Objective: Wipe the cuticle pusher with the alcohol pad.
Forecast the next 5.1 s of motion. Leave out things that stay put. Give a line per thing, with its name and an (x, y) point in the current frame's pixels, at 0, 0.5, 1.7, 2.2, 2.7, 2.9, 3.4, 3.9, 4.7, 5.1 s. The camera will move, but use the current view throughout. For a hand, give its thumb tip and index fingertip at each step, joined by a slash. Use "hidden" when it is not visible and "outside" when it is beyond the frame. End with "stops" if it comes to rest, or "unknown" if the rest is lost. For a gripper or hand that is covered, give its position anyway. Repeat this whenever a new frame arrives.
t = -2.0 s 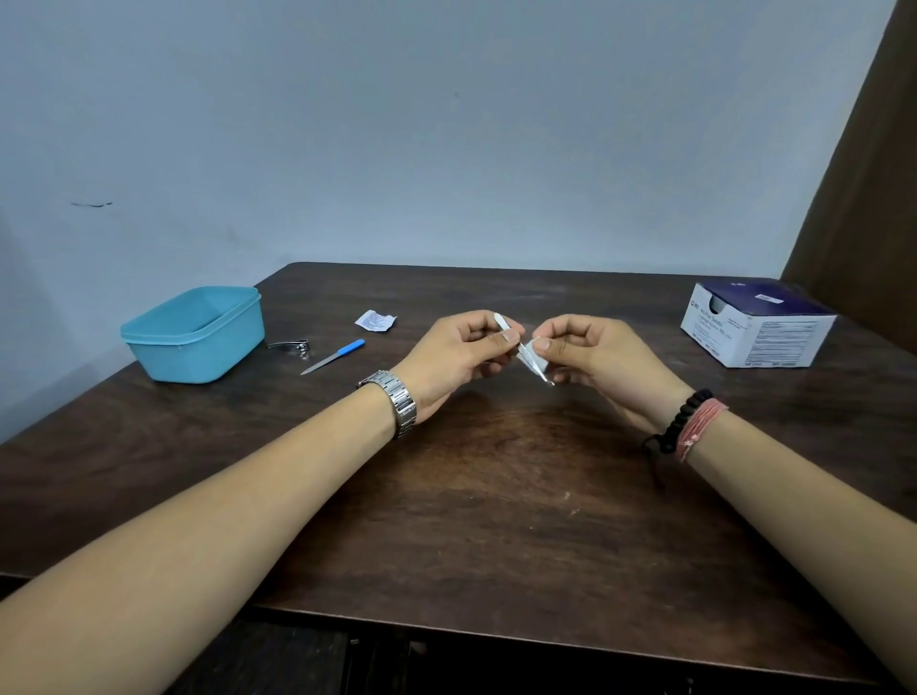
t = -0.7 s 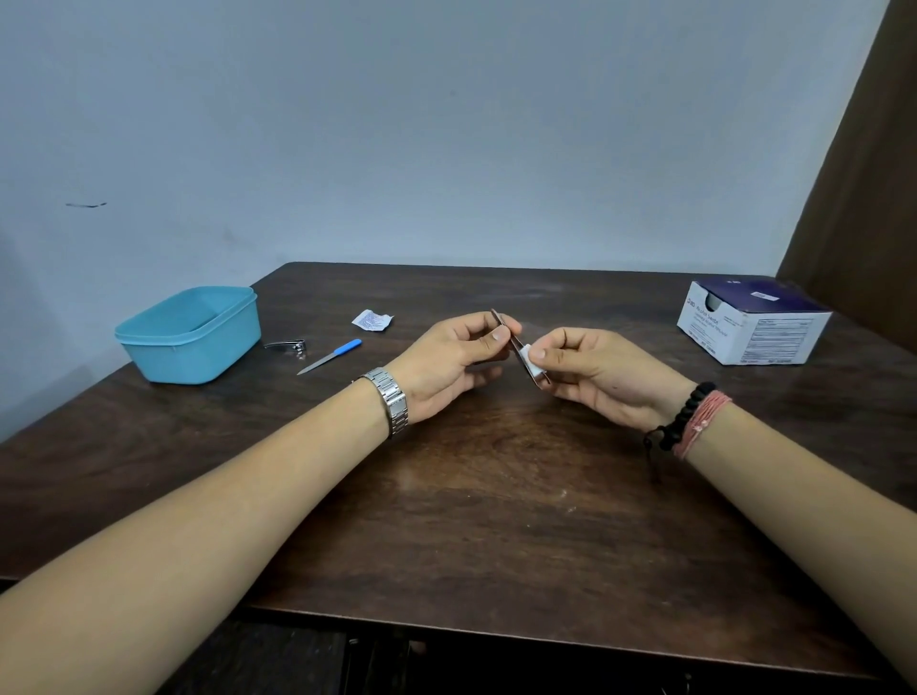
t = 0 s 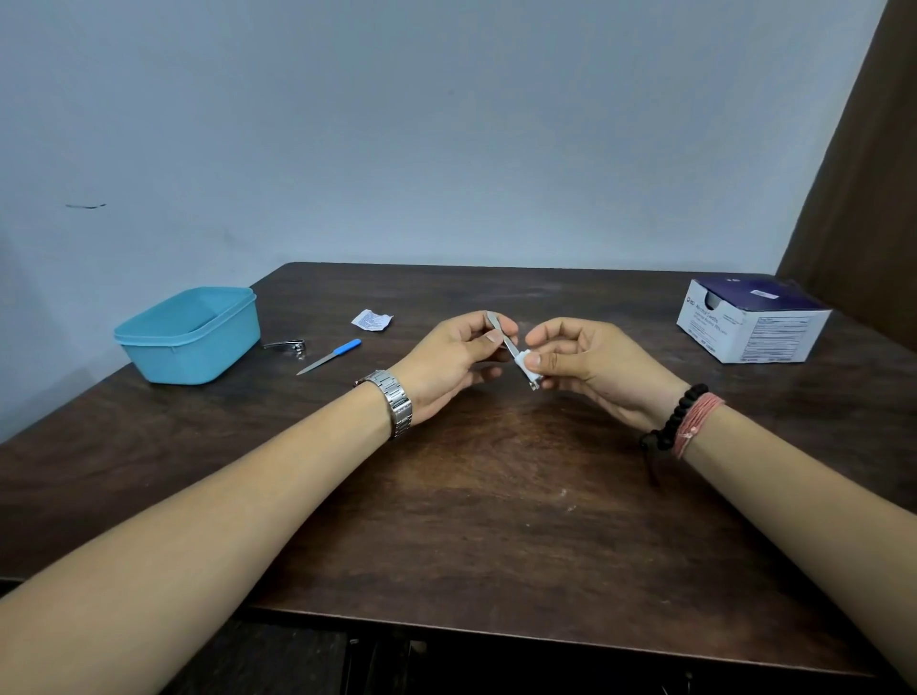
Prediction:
metal tweezers: (513, 350) (516, 348) (508, 348) (511, 354) (506, 342) (506, 344) (483, 325) (483, 323) (494, 336) (497, 341)
left hand: (502, 334)/(517, 331) (515, 341)/(523, 335) (509, 331)/(510, 339) (513, 338)/(512, 344) (503, 322)/(501, 333) (503, 321)/(502, 330) (480, 302)/(479, 313) (478, 299)/(479, 312) (493, 321)/(495, 321) (495, 325)/(496, 324)

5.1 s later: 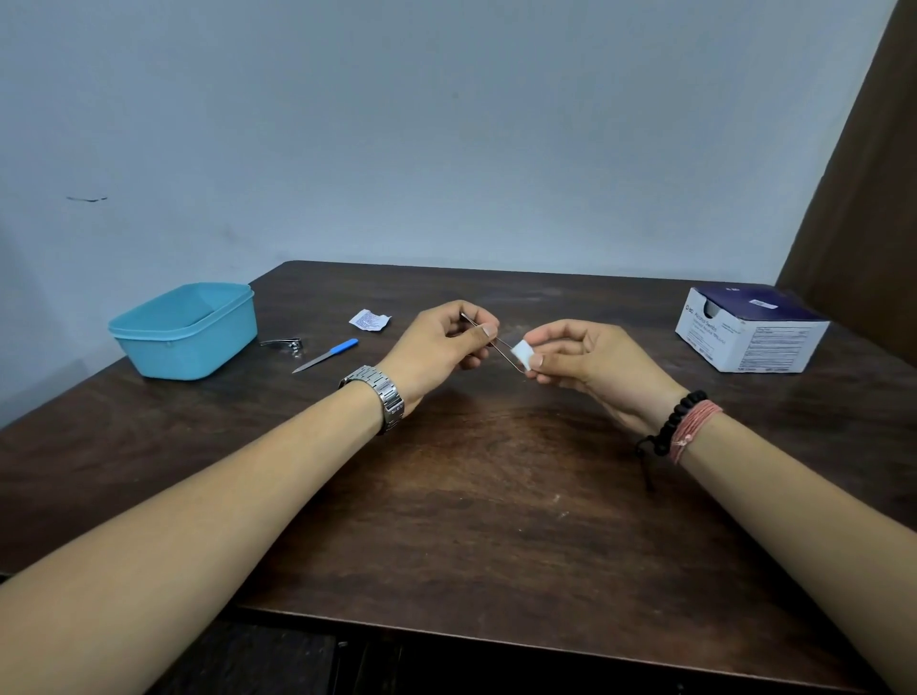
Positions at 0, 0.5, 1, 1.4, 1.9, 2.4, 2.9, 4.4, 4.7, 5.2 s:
metal tweezers: (494, 344) (504, 357) (508, 362) (512, 368) (516, 368) (521, 372) (519, 375) (528, 370) (516, 359) (513, 362)
left hand: (493, 328)/(494, 327) (499, 339)/(513, 334) (496, 335)/(517, 338) (499, 339)/(520, 348) (501, 339)/(522, 350) (505, 338)/(522, 359) (502, 335)/(519, 359) (503, 338)/(510, 341) (494, 330)/(501, 332) (491, 329)/(495, 332)

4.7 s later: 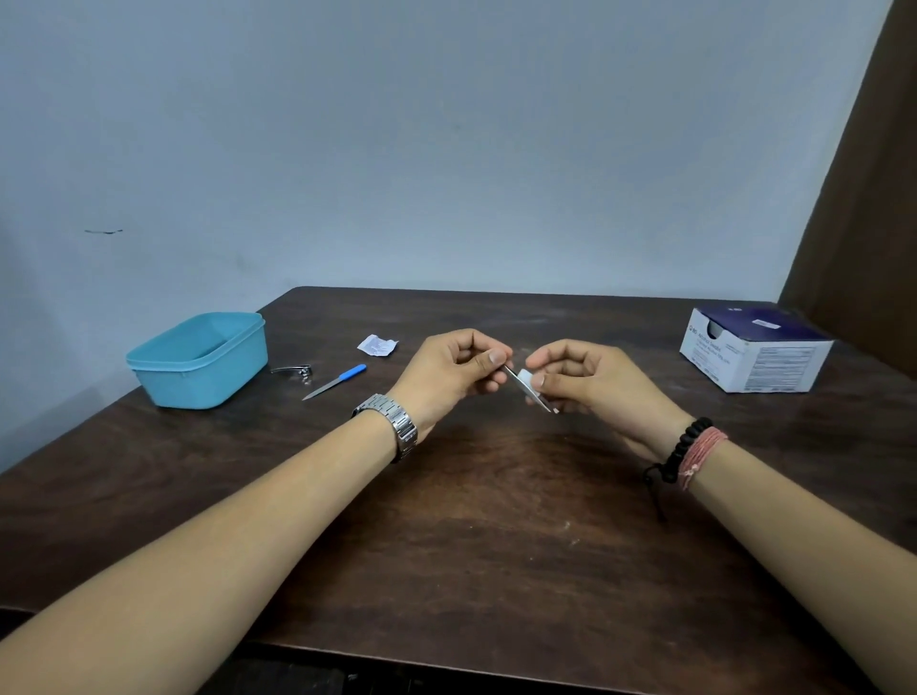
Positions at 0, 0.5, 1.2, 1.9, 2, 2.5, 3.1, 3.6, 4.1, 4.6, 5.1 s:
metal tweezers: (523, 384) (521, 387) (508, 368) (502, 359) (503, 360) (511, 367) (519, 375) (530, 387) (534, 388) (535, 387) (532, 378)
white alcohol pad: (527, 380) (525, 390) (542, 383) (546, 372) (545, 373) (540, 373) (536, 376) stops
left hand: (501, 355)/(508, 358) (498, 354)/(502, 357) (481, 345)/(483, 350) (471, 340)/(471, 346) (472, 341)/(473, 347) (483, 347)/(482, 355) (502, 350)/(498, 367) (511, 360)/(504, 372) (514, 371)/(509, 373) stops
right hand: (530, 381)/(527, 367) (533, 388)/(525, 375) (544, 385)/(539, 371) (549, 376)/(550, 360) (550, 378)/(549, 363) (541, 375)/(544, 360) (536, 380)/(540, 362) (537, 380)/(534, 365) (539, 380)/(540, 364) (538, 377)/(537, 365) (527, 389)/(524, 374)

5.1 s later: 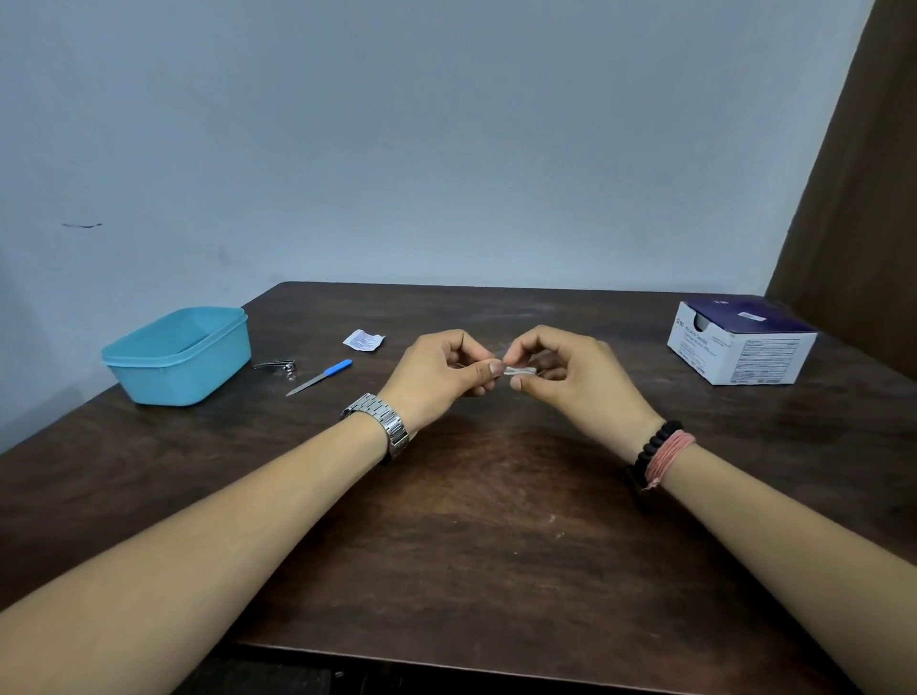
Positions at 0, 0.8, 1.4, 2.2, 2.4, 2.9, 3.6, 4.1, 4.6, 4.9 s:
metal tweezers: (517, 371) (511, 377) (518, 379) (516, 359) (521, 349) (510, 354) (503, 351) (506, 353) (499, 351) (511, 383)
white alcohol pad: (516, 371) (513, 375) (508, 371) (501, 357) (501, 357) (502, 353) (493, 342) (496, 340) (502, 349) (513, 372)
left hand: (502, 366)/(491, 367) (502, 375)/(496, 364) (513, 383)/(515, 371) (498, 356)/(504, 350) (502, 358)/(502, 355) (501, 359)/(511, 353) (494, 345)/(502, 340) (497, 352)/(505, 333) (501, 354)/(506, 346) (513, 368)/(522, 351)
right hand: (512, 381)/(509, 367) (515, 375)/(518, 359) (514, 370)/(515, 349) (518, 361)/(518, 357) (516, 360)/(517, 348) (504, 371)/(501, 324) (501, 388)/(494, 375) (507, 387)/(498, 384) (503, 372)/(504, 378) (518, 360)/(522, 364)

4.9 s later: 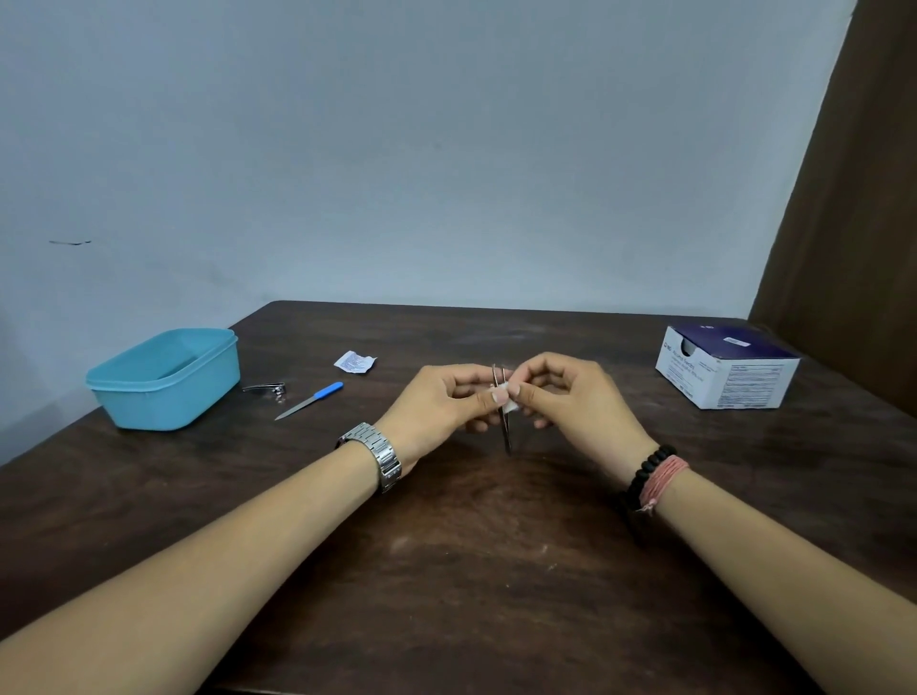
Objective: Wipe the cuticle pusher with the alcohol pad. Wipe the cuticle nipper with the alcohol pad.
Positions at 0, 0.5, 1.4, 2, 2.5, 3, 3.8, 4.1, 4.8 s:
metal tweezers: (503, 408) (499, 410) (500, 402) (499, 394) (497, 392) (493, 395) (387, 332) (164, 320) hidden
white alcohol pad: (504, 397) (501, 399) (517, 381) (509, 379) (501, 401) (509, 370) (500, 372) (488, 388) (486, 400)
left hand: (505, 393)/(514, 376) (506, 396)/(514, 372) (506, 404)/(506, 368) (505, 399)/(504, 367) (505, 392)/(513, 366) (491, 376)/(496, 378) (387, 306)/(384, 308) (183, 296)/(173, 297) (249, 311)/(260, 310)
right hand: (510, 385)/(513, 390) (502, 396)/(509, 387) (521, 382)/(515, 372) (517, 385)/(522, 381) (505, 397)/(500, 391) (517, 371)/(518, 369) (505, 377)/(509, 377) (489, 389)/(497, 392) (487, 400)/(495, 404)

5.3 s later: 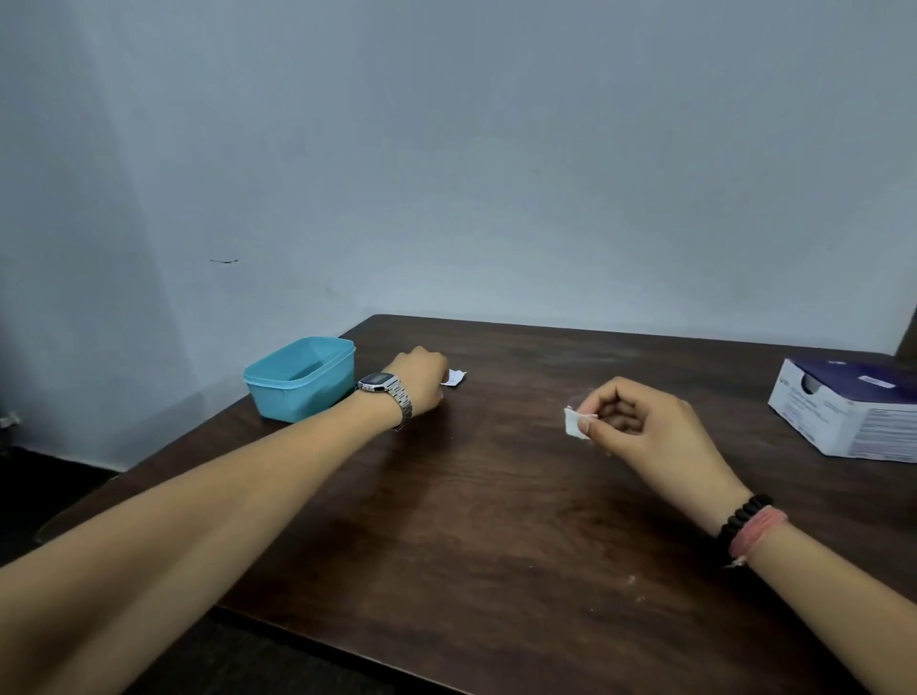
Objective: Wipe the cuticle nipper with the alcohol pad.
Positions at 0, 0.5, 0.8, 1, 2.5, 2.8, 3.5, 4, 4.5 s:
white alcohol pad: (576, 423) (621, 398) (619, 393) (608, 393) (624, 389) (623, 393) (625, 391) (622, 385) (633, 389)
blue-handled nail file: (491, 406) (604, 402) (608, 412) (608, 418) (628, 407) (627, 409) (624, 414) (624, 410) (626, 419)
left hand: (436, 387)/(438, 376) (600, 375)/(614, 363) (600, 377)/(611, 369) (599, 382)/(605, 376) (624, 420)/(614, 418) (623, 420)/(612, 420) (619, 423)/(607, 425) (617, 420)/(605, 420) (620, 427)/(606, 426)
right hand: (582, 422)/(586, 423) (618, 397)/(624, 398) (630, 393)/(615, 389) (611, 396)/(608, 389) (619, 388)/(608, 388) (617, 392)/(607, 392) (623, 392)/(610, 391) (630, 385)/(610, 384) (622, 395)/(626, 397)

